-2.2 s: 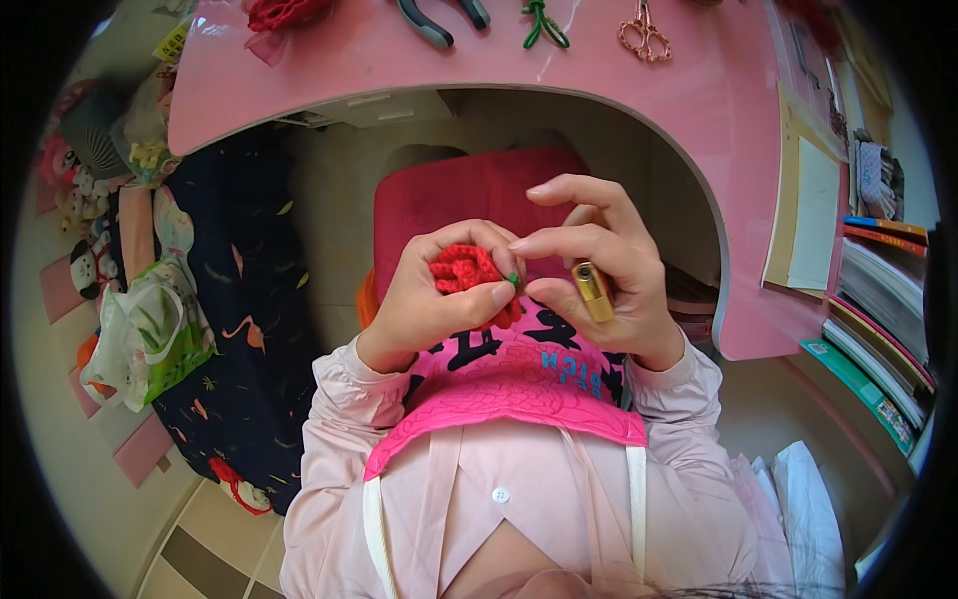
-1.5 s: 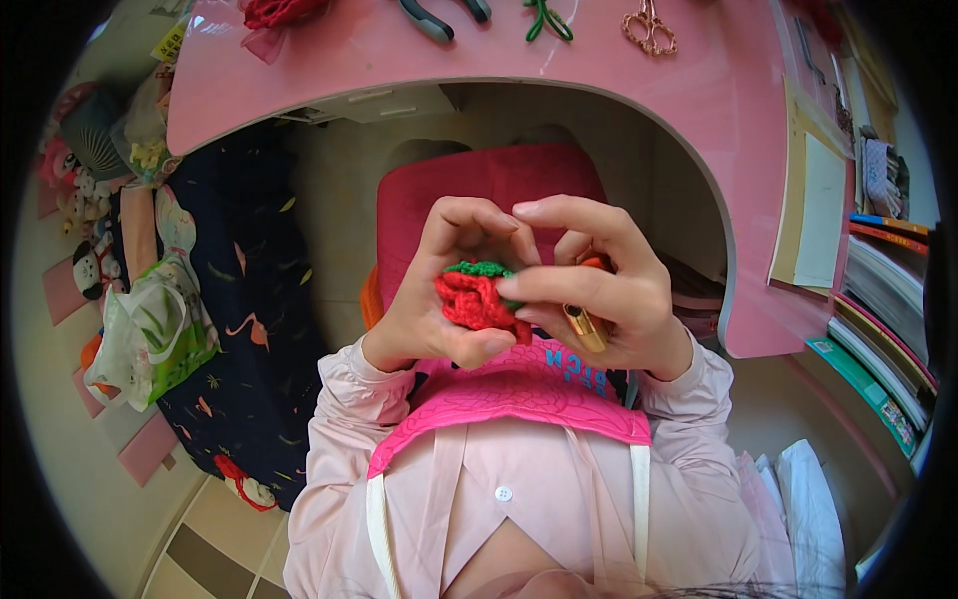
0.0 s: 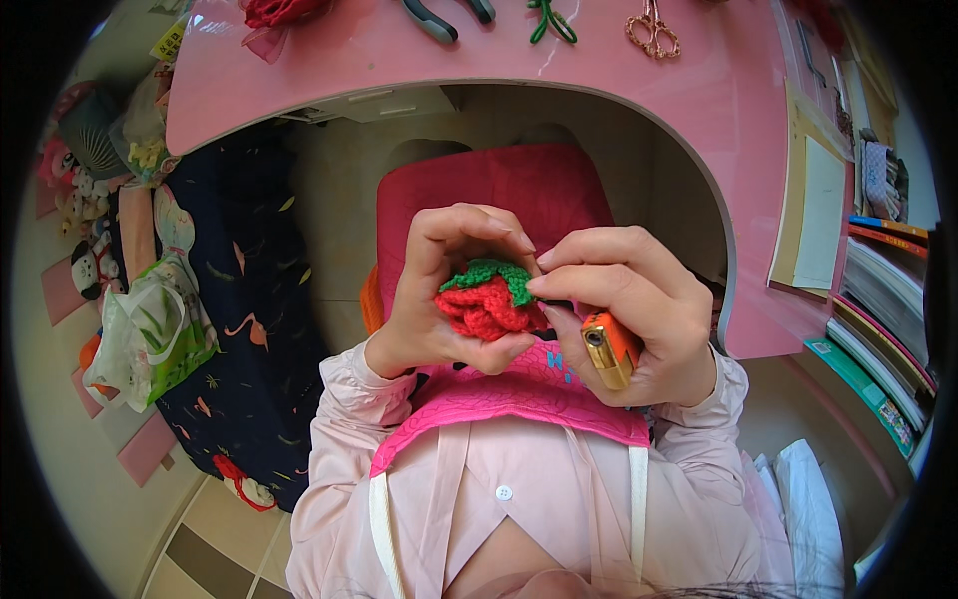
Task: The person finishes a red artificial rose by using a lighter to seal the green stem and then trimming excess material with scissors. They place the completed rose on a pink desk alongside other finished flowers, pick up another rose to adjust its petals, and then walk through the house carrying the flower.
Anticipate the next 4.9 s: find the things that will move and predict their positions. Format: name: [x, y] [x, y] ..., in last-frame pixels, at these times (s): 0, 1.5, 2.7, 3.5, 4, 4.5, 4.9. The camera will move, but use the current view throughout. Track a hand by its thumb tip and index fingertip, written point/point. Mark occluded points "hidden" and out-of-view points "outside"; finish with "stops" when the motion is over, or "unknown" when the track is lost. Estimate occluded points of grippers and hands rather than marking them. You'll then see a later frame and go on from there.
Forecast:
small red crochet rose with green sepals: [488, 299] [491, 299] [471, 295] [462, 282] [460, 290] [478, 299] [479, 296]
orange and gold lighter: [609, 349] [600, 341] [601, 366] [566, 320] [569, 338] [573, 343] [579, 345]
left hand: [528, 345]/[498, 230] [541, 332]/[502, 232] [472, 337]/[482, 234] [410, 299]/[438, 269] [394, 284]/[446, 265] [427, 267]/[488, 270] [431, 260]/[494, 263]
right hand: [551, 311]/[556, 284] [554, 299]/[556, 283] [546, 346]/[542, 294] [493, 301]/[514, 275] [519, 317]/[502, 295] [537, 335]/[523, 323] [548, 331]/[533, 317]

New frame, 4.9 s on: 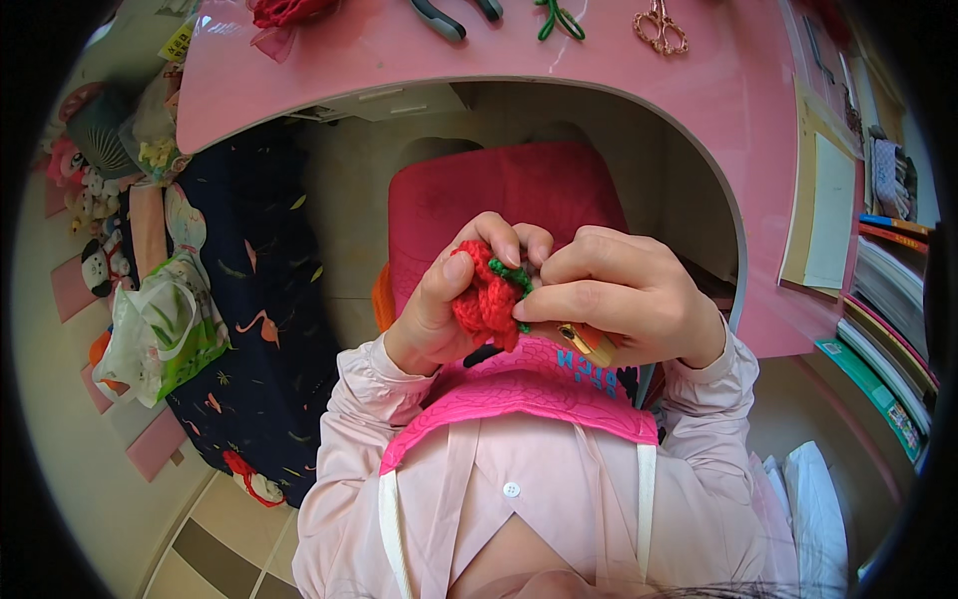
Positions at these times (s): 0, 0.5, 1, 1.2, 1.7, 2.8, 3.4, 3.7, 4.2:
small red crochet rose with green sepals: [489, 292] [494, 295] [493, 294] [492, 294] [494, 311] [515, 239] stops
orange and gold lighter: [588, 341] [605, 346] [600, 345] [590, 350] [560, 292] [565, 306] [568, 308] [577, 304] [562, 303]
left hand: [442, 256]/[505, 259] [451, 264]/[508, 260] [451, 268]/[511, 255] [456, 268]/[514, 256] [520, 406]/[491, 359] [484, 269]/[485, 246] [490, 291]/[487, 272] [504, 283]/[497, 267] [501, 292]/[495, 277]
right hand: [557, 328]/[543, 313] [566, 334]/[555, 318] [565, 333]/[551, 311] [564, 338]/[546, 315] [508, 335]/[498, 258] [515, 286]/[521, 247] [513, 306]/[524, 262] [523, 296]/[539, 253] [513, 303]/[529, 259]

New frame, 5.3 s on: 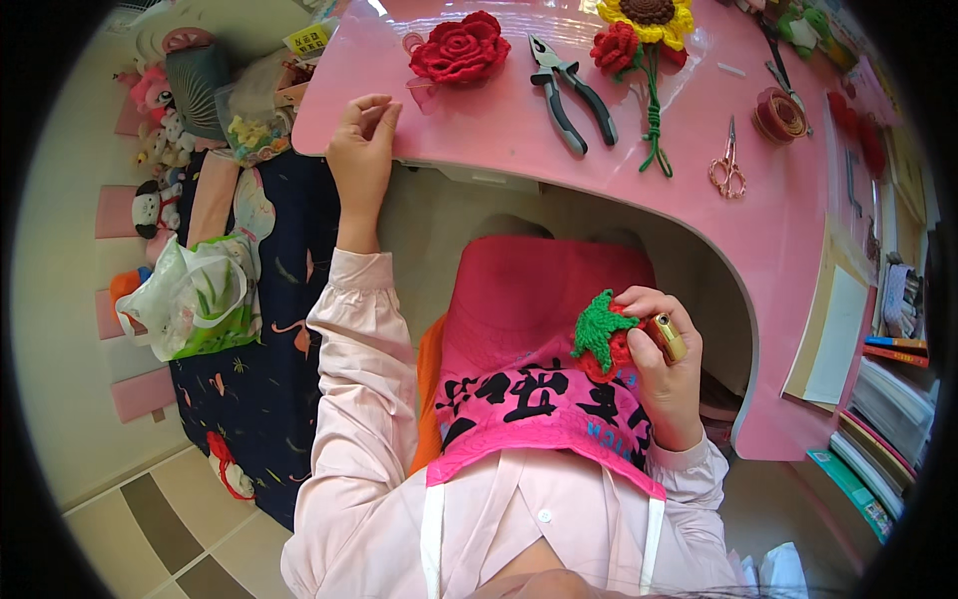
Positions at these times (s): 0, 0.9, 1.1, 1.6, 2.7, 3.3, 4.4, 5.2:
small red crochet rose with green sepals: [606, 334] [584, 346] [581, 360] [585, 363] [590, 377] [571, 365] [564, 343] [565, 352]
orange and gold lighter: [665, 338] [652, 364] [648, 381] [648, 388] [676, 385] [642, 390] [636, 357] [639, 371]
left hand: [394, 106]/[385, 101] [579, 397]/[594, 302] [570, 398]/[591, 316] [572, 401]/[593, 316] [568, 374]/[598, 350] [589, 393]/[598, 350] [587, 351]/[584, 336] [583, 355]/[585, 340]
right hand: [626, 333]/[627, 314] [592, 388]/[619, 311] [590, 397]/[607, 338] [589, 407]/[612, 340] [632, 377]/[638, 348] [606, 378]/[612, 361] [616, 376]/[647, 294] [602, 358]/[610, 325]

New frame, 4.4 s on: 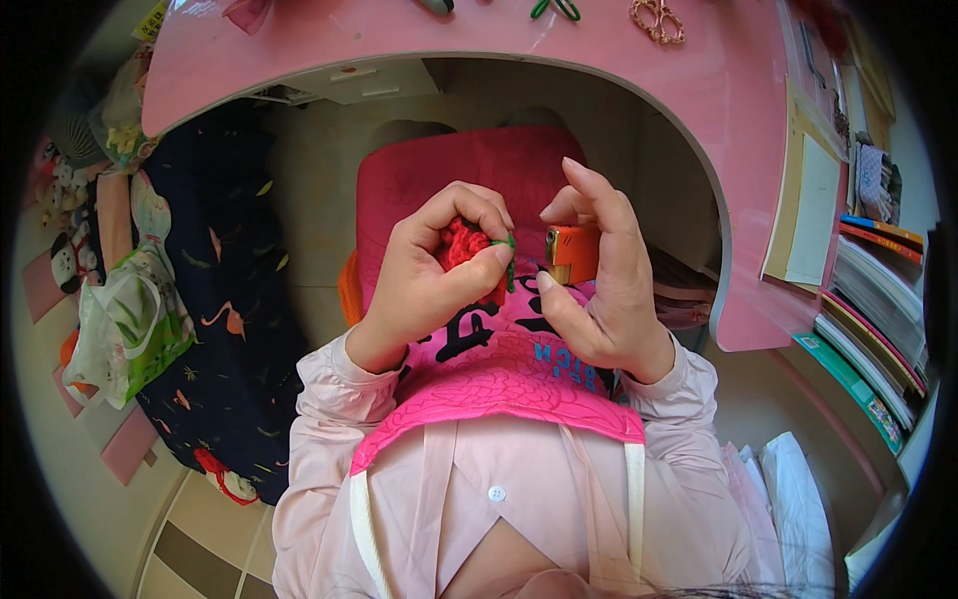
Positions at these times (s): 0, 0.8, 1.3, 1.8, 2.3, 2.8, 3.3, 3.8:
small red crochet rose with green sepals: [472, 253] [474, 265] [477, 271] [480, 283] [479, 280] [465, 263] [455, 262] [462, 253]
orange and gold lighter: [572, 255] [580, 273] [571, 297] [566, 321] [573, 332] [575, 319] [564, 323] [576, 339]
left hand: [504, 257]/[496, 238] [500, 264]/[498, 243] [505, 302]/[501, 215] [509, 361]/[505, 208] [510, 397]/[495, 204] [523, 383]/[455, 190] [529, 364]/[418, 196] [467, 353]/[444, 166]
right hand: [551, 281]/[568, 166] [526, 263]/[523, 217] [528, 276]/[517, 258] [532, 307]/[504, 294] [523, 316]/[519, 293] [509, 300]/[528, 270] [508, 297]/[520, 268] [513, 317]/[508, 252]

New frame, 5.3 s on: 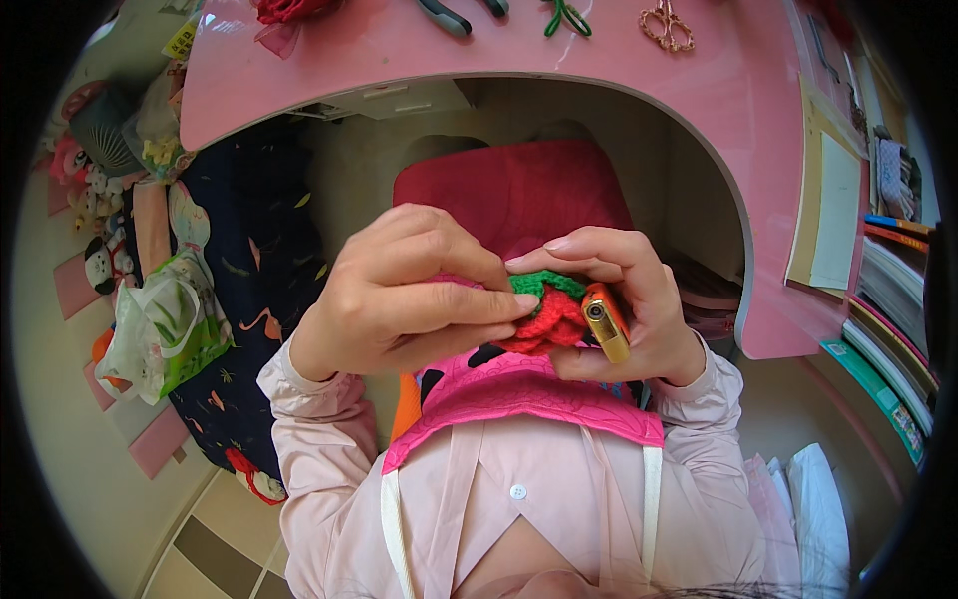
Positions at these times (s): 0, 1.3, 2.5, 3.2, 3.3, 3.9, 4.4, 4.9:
small red crochet rose with green sepals: [542, 311] [517, 271] [514, 295] [494, 279] [495, 279] [495, 278] [499, 289] [495, 300]
orange and gold lighter: [605, 322] [650, 297] [618, 301] [601, 267] [590, 261] [616, 285] [602, 314] [586, 337]
left hand: [498, 345]/[513, 305] [552, 309]/[510, 214] [550, 316]/[543, 253] [521, 277]/[513, 261] [521, 278]/[513, 261] [522, 279]/[512, 257] [534, 325]/[513, 233] [542, 360]/[500, 223]
right hand: [545, 348]/[553, 241] [590, 326]/[605, 234] [561, 291]/[561, 271] [580, 289]/[572, 204] [574, 287]/[567, 196] [561, 301]/[566, 226] [555, 298]/[531, 266] [542, 329]/[525, 312]

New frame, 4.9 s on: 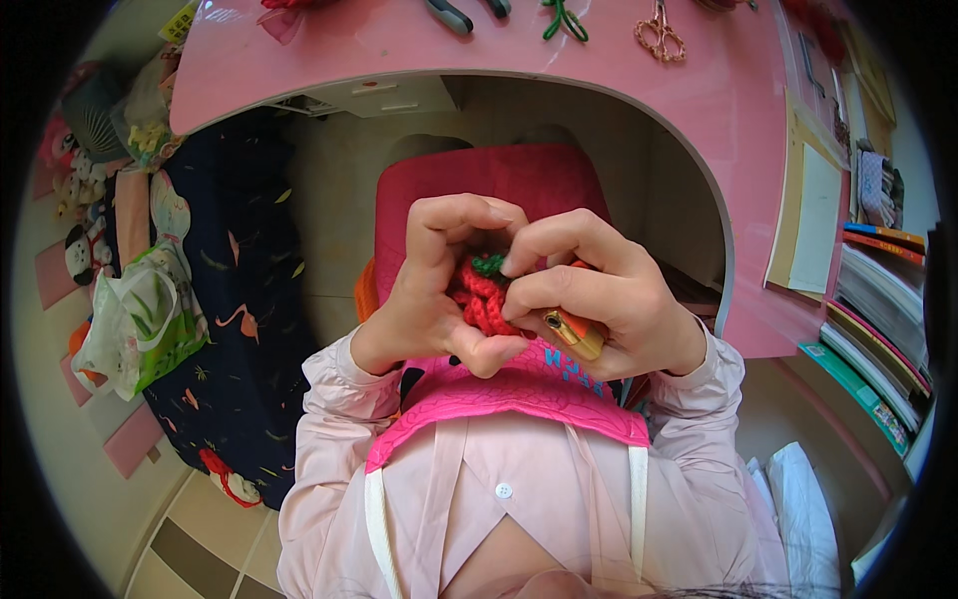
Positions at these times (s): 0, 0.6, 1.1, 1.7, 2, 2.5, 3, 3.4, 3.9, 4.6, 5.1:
small red crochet rose with green sepals: [485, 292] [524, 288] [539, 293] [529, 286] [528, 286] [530, 274] [542, 261] [539, 256] [539, 256] [544, 249] [566, 215]
orange and gold lighter: [575, 329] [603, 302] [599, 298] [598, 312] [595, 316] [595, 313] [599, 305] [597, 299] [597, 301] [601, 302] [615, 271]
left hand: [530, 354]/[494, 216] [494, 347]/[510, 269] [496, 346]/[507, 310] [523, 366]/[509, 250] [523, 349]/[505, 276] [491, 320]/[489, 304] [485, 318]/[495, 302] [249, 365]/[251, 367] [494, 318]/[493, 290] [496, 290]/[496, 275] [321, 390]/[307, 388]
right hand: [530, 323]/[516, 304] [538, 318]/[535, 233] [543, 322]/[528, 250] [542, 316]/[546, 250] [541, 315]/[546, 252] [545, 300]/[550, 247] [546, 290]/[558, 237] [545, 284]/[561, 228] [543, 282]/[563, 230] [551, 275]/[575, 223] [566, 248]/[596, 200]

